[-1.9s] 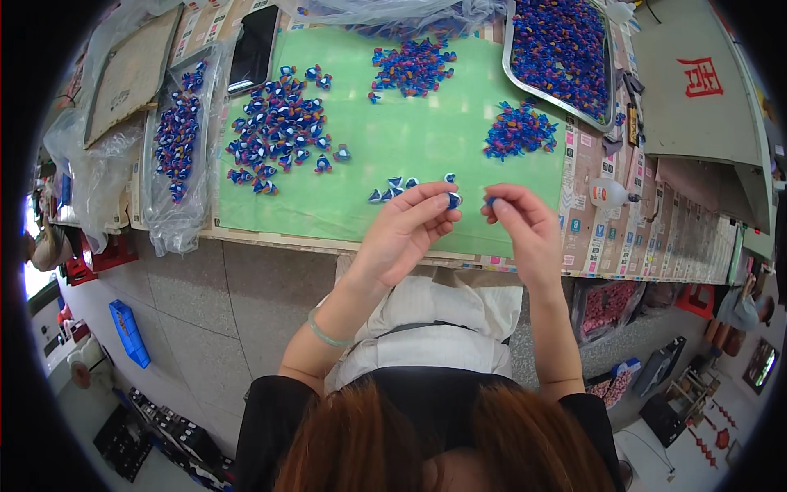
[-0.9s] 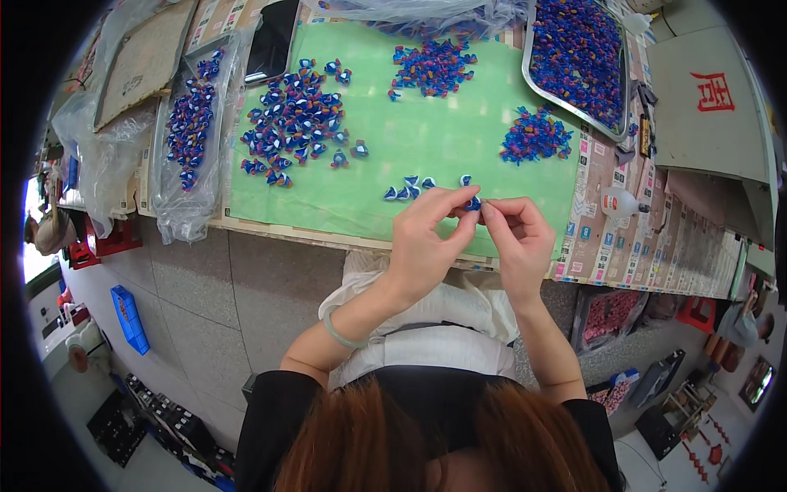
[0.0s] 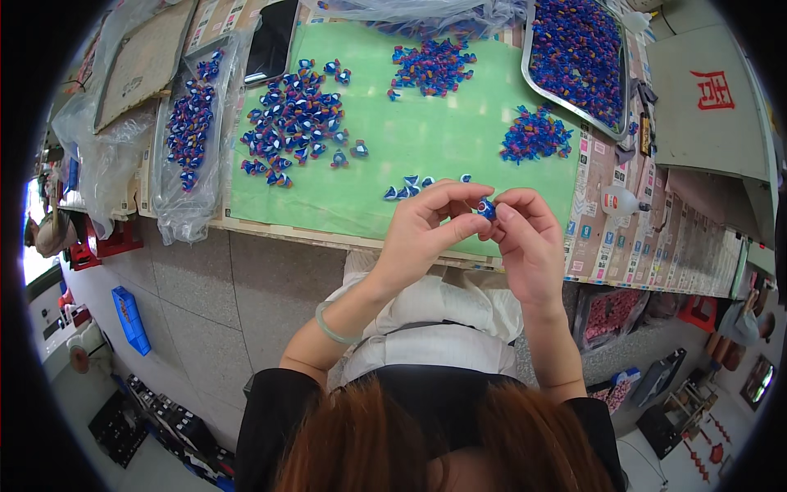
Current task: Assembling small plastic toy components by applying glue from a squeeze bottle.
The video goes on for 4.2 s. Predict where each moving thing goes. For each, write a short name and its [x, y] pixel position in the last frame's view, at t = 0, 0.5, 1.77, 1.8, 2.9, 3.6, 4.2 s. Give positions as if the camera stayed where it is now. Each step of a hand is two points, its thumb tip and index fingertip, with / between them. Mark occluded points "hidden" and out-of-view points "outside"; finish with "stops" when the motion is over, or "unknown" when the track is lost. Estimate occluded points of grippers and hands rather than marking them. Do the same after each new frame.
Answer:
translucent glue squeeze bottle: [621, 202] [621, 202] [621, 202] [621, 202] [542, 232] [535, 229] [614, 198]
blue and white toy fish body: [486, 209] [486, 213] [470, 205] [467, 203] [457, 195] [425, 179] [398, 166]
small blue and red plastic fin: hidden [494, 216] [480, 209] [476, 206] [466, 199] [436, 182] [409, 167]
left hand: [479, 223]/[487, 194] [474, 217]/[482, 201] [467, 207]/[473, 200] [461, 203]/[467, 195] [445, 190]/[456, 181] unknown
right hand: [506, 208]/[500, 204] [506, 220]/[501, 210] [530, 223]/[551, 211] [551, 222]/[581, 215] [534, 246]/[560, 225] [529, 237]/[551, 223] [616, 201]/[637, 204]

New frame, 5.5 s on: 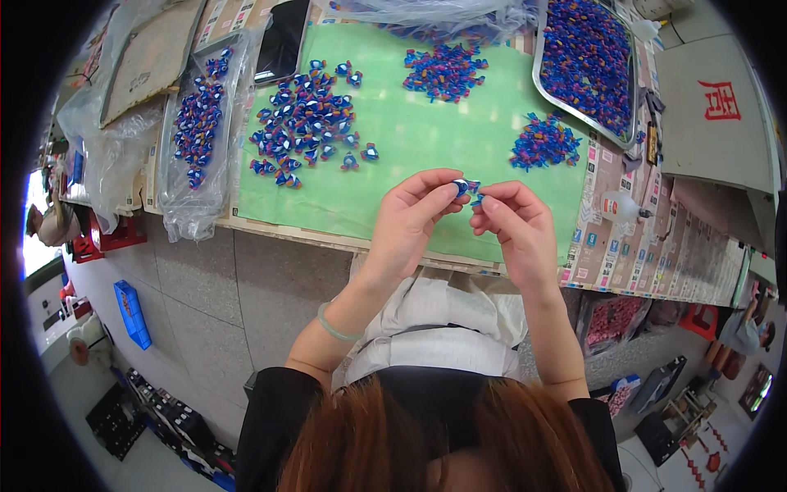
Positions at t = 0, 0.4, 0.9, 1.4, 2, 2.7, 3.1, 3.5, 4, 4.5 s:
translucent glue squeeze bottle: [621, 208] [621, 208] [621, 208] [621, 208] [621, 208] [621, 208] [625, 205] [586, 226] [557, 246] [555, 240]
blue and white toy fish body: [461, 187] [469, 196] [477, 198] [483, 199] [476, 210] hidden hidden hidden hidden hidden
small blue and orange plastic fin: [478, 200] [474, 203] [477, 206] [476, 213] [474, 223] hidden hidden hidden hidden hidden
left hand: [449, 188]/[458, 175] [459, 200]/[465, 187] [463, 208]/[472, 193] [465, 211]/[476, 192] [463, 209]/[474, 194] [394, 156]/[389, 141] [474, 189]/[478, 175] [463, 196]/[473, 176] unknown
right hand: [493, 198]/[484, 191] [485, 204]/[483, 201] [489, 208]/[487, 207] [492, 211]/[495, 206] [493, 220]/[490, 205] [608, 235]/[632, 233] [616, 202]/[632, 198] [575, 236]/[590, 214] [540, 260]/[571, 237] [540, 252]/[569, 233]

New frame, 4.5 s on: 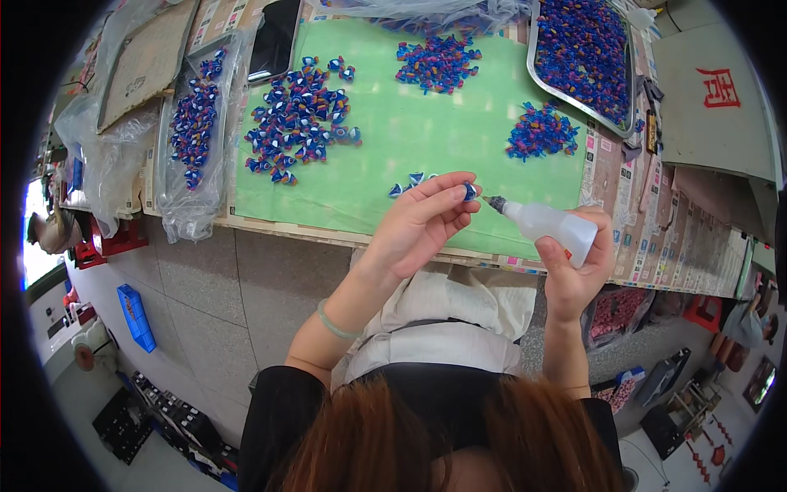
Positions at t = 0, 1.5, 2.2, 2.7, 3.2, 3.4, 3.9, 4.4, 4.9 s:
translucent glue squeeze bottle: [552, 228] [621, 197] stops
blue and white toy fish body: hidden [474, 192] [478, 196] [484, 194] [489, 202] [486, 202] [493, 211] [495, 217] [492, 201]
small blue and red plastic fin: hidden [485, 197] [486, 196] [490, 201] [494, 207] [496, 209] [500, 216] [501, 221] [502, 207]
right hand: [540, 242]/[569, 222] [495, 203]/[491, 191] [497, 197]/[493, 198] [500, 199]/[495, 195] [507, 207]/[502, 198] [510, 214]/[503, 205] [505, 224]/[503, 216] [504, 230]/[504, 223] [565, 228]/[582, 212]

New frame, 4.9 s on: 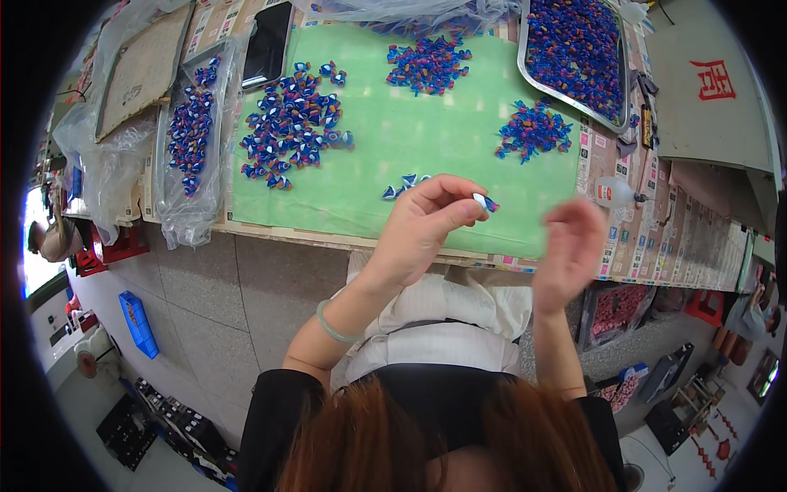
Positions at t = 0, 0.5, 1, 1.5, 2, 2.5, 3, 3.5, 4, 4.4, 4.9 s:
translucent glue squeeze bottle: [615, 193] [624, 196] [564, 224] [543, 219] [602, 202] [611, 189] stops
blue and white toy fish body: [481, 200] [467, 193] [457, 184] [458, 190] [446, 182] [391, 155] [399, 164] [447, 180] [456, 189] [464, 188] [471, 196]
small blue and red plastic fin: [493, 207] [478, 194] [467, 185] [468, 193] [458, 185] [401, 156] [409, 164] hidden hidden hidden hidden
small blue and orange plastic fin: hidden hidden hidden hidden hidden hidden [476, 72] [454, 185] [462, 194] [460, 199] [458, 206]
left hand: [473, 208]/[477, 196] [458, 197]/[466, 179] [441, 181]/[455, 169] [442, 184]/[456, 174] [432, 178]/[445, 169] [374, 157]/[385, 145] [382, 165]/[394, 152] [434, 182]/[442, 167] [449, 201]/[452, 181] [444, 199]/[452, 174] [447, 205]/[459, 180]
right hand: [558, 226]/[575, 209] [618, 195]/[627, 186] [551, 242]/[582, 209] [532, 230]/[557, 211] [603, 210]/[612, 198] [613, 188]/[631, 184] [480, 81]/[479, 73] [465, 185]/[461, 180] [470, 196]/[469, 196] [473, 207]/[483, 193] [482, 202]/[482, 192]

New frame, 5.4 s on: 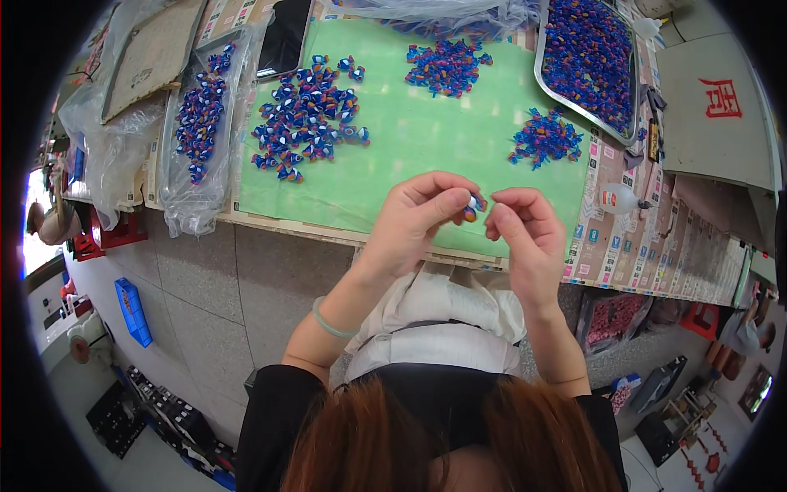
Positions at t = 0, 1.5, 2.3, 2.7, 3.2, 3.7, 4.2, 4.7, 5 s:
translucent glue squeeze bottle: [619, 199] [577, 229] [568, 240] [569, 239] [623, 201] stops
blue and white toy fish body: hidden [469, 194] [472, 196] [473, 197] [458, 188] [455, 185] [475, 193] [479, 195] [479, 201]
small blue and red plastic fin: hidden hidden hidden hidden hidden hidden [503, 191] [486, 197] [491, 201]
left hand: [455, 192]/[467, 188] [459, 201]/[468, 177] [456, 193]/[467, 182] [458, 192]/[470, 183] [447, 186]/[459, 175] [438, 182]/[449, 172] [461, 191]/[472, 180] [478, 207]/[481, 184] [478, 210]/[486, 187]
right hand: [500, 212]/[495, 201] [569, 246]/[589, 216] [552, 255]/[585, 233] [553, 250]/[584, 231] [624, 205]/[636, 205] [530, 169]/[533, 160] [514, 190]/[509, 186] [495, 203]/[494, 199] [496, 201]/[494, 203]

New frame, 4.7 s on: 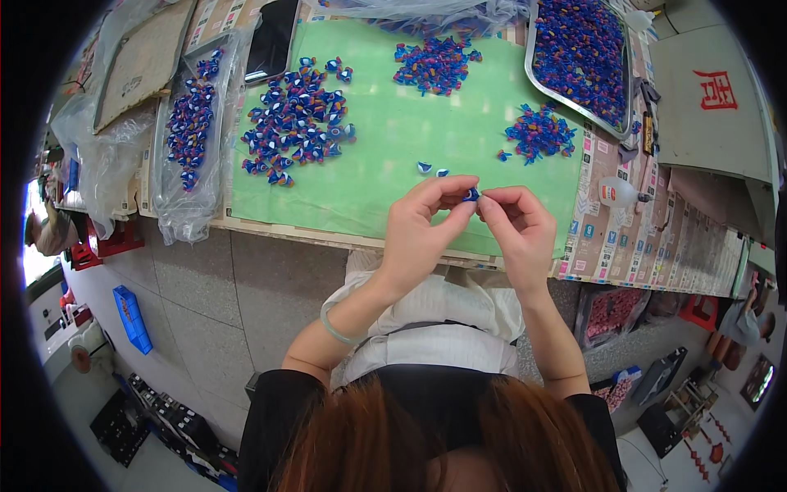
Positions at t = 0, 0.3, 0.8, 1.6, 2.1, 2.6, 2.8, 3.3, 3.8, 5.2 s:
translucent glue squeeze bottle: [619, 192] [619, 192] [619, 192] [583, 212] [554, 224] [549, 225] [559, 221] [615, 196] stops
blue and white toy fish body: [471, 194] [471, 200] [480, 204] [464, 188] [462, 194] [462, 196] [463, 196] [427, 169] [405, 171] [454, 186]
small blue and red plastic fin: [478, 196] [483, 200] [491, 207] [475, 191] [470, 199] [472, 201] [473, 200] [439, 172] hidden hidden
small blue and orange plastic fin: hidden hidden hidden hidden hidden hidden hidden hidden [446, 95] [459, 190]
left hand: [470, 206]/[473, 183] [470, 210]/[477, 186] [476, 215]/[485, 190] [448, 185]/[462, 176] [447, 188]/[461, 181] [450, 187]/[463, 183] [447, 188]/[462, 182] [408, 167]/[422, 158] [388, 170]/[400, 159] [443, 196]/[449, 178]
right hand: [487, 201]/[486, 198] [489, 200]/[486, 202] [527, 201]/[520, 201] [577, 219]/[587, 199] [544, 237]/[573, 218] [543, 233]/[567, 216] [562, 230]/[580, 214] [624, 205]/[642, 207] [457, 96]/[458, 85] [468, 190]/[465, 190]

